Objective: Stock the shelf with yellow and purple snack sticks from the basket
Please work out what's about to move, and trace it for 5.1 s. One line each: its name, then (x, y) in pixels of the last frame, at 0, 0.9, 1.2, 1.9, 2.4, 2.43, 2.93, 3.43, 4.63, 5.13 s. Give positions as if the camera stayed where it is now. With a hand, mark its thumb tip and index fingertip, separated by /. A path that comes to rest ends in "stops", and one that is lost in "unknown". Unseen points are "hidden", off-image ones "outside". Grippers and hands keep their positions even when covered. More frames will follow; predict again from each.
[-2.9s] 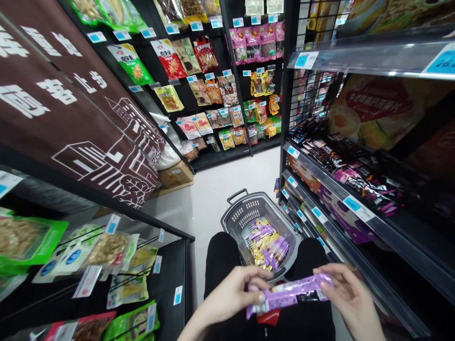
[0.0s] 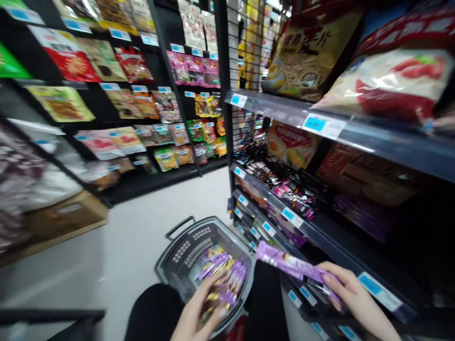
purple snack stick: (299, 269) (245, 313) outside outside (233, 311) (232, 313) (230, 315) (226, 311) hidden hidden
right hand: (323, 275)/(311, 273) (262, 297)/(258, 294) (242, 319)/(239, 319) (257, 298)/(254, 307) (257, 288)/(257, 297) unknown

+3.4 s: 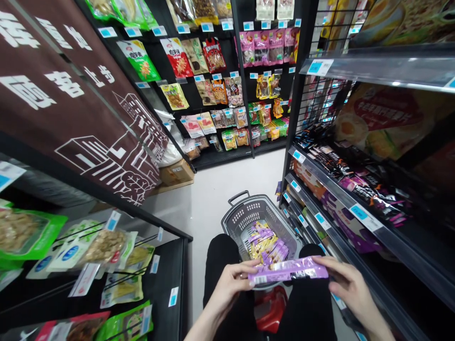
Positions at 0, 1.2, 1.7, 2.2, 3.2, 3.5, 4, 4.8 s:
purple snack stick: hidden hidden hidden (419, 234) (281, 272) (276, 278) (277, 280) (270, 280)
right hand: (322, 280)/(313, 264) (350, 232)/(340, 226) outside outside/(443, 257) (290, 269)/(290, 263) (284, 272)/(284, 265) (283, 277)/(284, 272) (285, 274)/(281, 261)

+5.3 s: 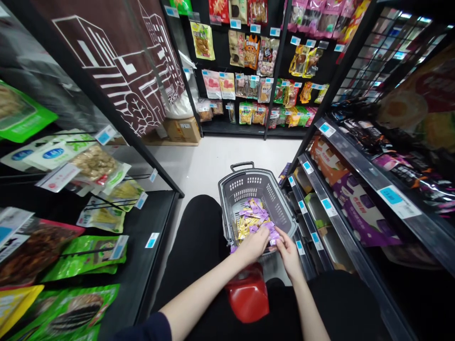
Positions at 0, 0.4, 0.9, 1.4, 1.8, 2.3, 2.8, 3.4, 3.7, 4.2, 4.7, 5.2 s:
purple snack stick: (257, 244) (260, 264) (286, 249) (280, 228) (282, 231) (283, 231) (281, 232) hidden hidden hidden hidden hidden
purple snack stick: hidden hidden hidden hidden hidden hidden hidden hidden hidden outside (294, 242) (274, 240)
left hand: (269, 238)/(269, 238) (276, 253)/(277, 254) (272, 261)/(279, 250) (264, 226)/(268, 225) (265, 227)/(263, 235) (262, 223)/(265, 231) (261, 230)/(264, 227) (254, 243)/(257, 229) unknown
right hand: (277, 239)/(275, 228) (279, 239)/(279, 236) (306, 234)/(306, 232) (301, 235)/(300, 234) (303, 233)/(302, 239) (308, 233)/(302, 233) (301, 237)/(301, 231) (297, 228)/(297, 220) outside outside (315, 240)/(307, 238) (283, 248)/(282, 241)

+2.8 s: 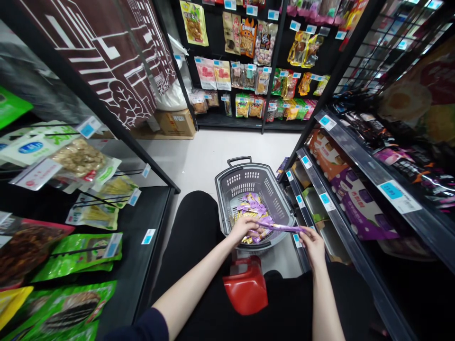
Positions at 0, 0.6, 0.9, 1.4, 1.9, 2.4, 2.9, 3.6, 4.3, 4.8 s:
purple snack stick: hidden hidden hidden outside (293, 239) (273, 236) (272, 234) (266, 252) (277, 229) (276, 229)
left hand: (259, 226)/(262, 223) (252, 239)/(255, 225) unknown
right hand: (300, 232)/(299, 227) (296, 224)/(296, 216) outside outside (315, 236)/(307, 235) (282, 243)/(280, 236) (283, 237)/(284, 232) (286, 230)/(283, 233) (301, 229)/(295, 227) (296, 230)/(295, 239)

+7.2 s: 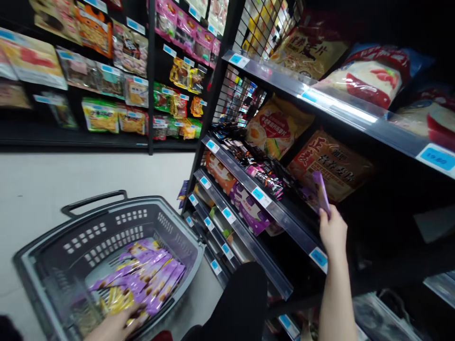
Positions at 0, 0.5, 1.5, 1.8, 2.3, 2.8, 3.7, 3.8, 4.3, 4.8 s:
purple snack stick: (322, 194) (150, 309) (166, 302) (171, 291) (170, 290) (176, 286) (173, 286) (176, 284) (172, 294) (173, 292)
left hand: (150, 311)/(152, 306) (142, 317)/(146, 299) (143, 311)/(155, 299) (133, 318)/(152, 298) (136, 297)/(139, 303) (139, 296)/(144, 300) (141, 297)/(141, 304) (140, 295)/(142, 302) (139, 318)/(142, 295) (138, 313)/(140, 299)
right hand: (319, 212)/(317, 206) (181, 299)/(173, 290) (199, 278)/(200, 273) (205, 274)/(203, 272) (198, 279)/(198, 287) (201, 273)/(201, 277) (202, 272)/(202, 274) (203, 272)/(202, 274) (203, 276)/(203, 265) (205, 274)/(202, 274)

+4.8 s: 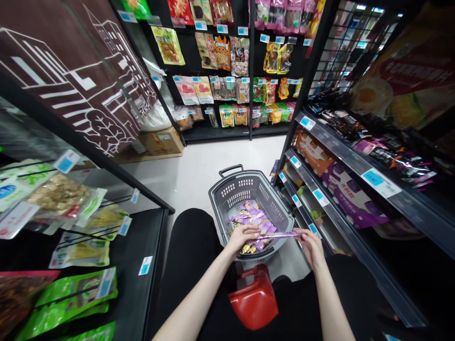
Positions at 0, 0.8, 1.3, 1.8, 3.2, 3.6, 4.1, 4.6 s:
purple snack stick: hidden hidden hidden outside (276, 248) (265, 266) (282, 254) (279, 231)
left hand: (259, 236)/(258, 229) (252, 243)/(253, 235) unknown
right hand: (301, 234)/(298, 232) (357, 214)/(352, 208) outside outside (286, 246)/(284, 244) (277, 252)/(278, 247) (302, 239)/(302, 238) (305, 240)/(301, 234)

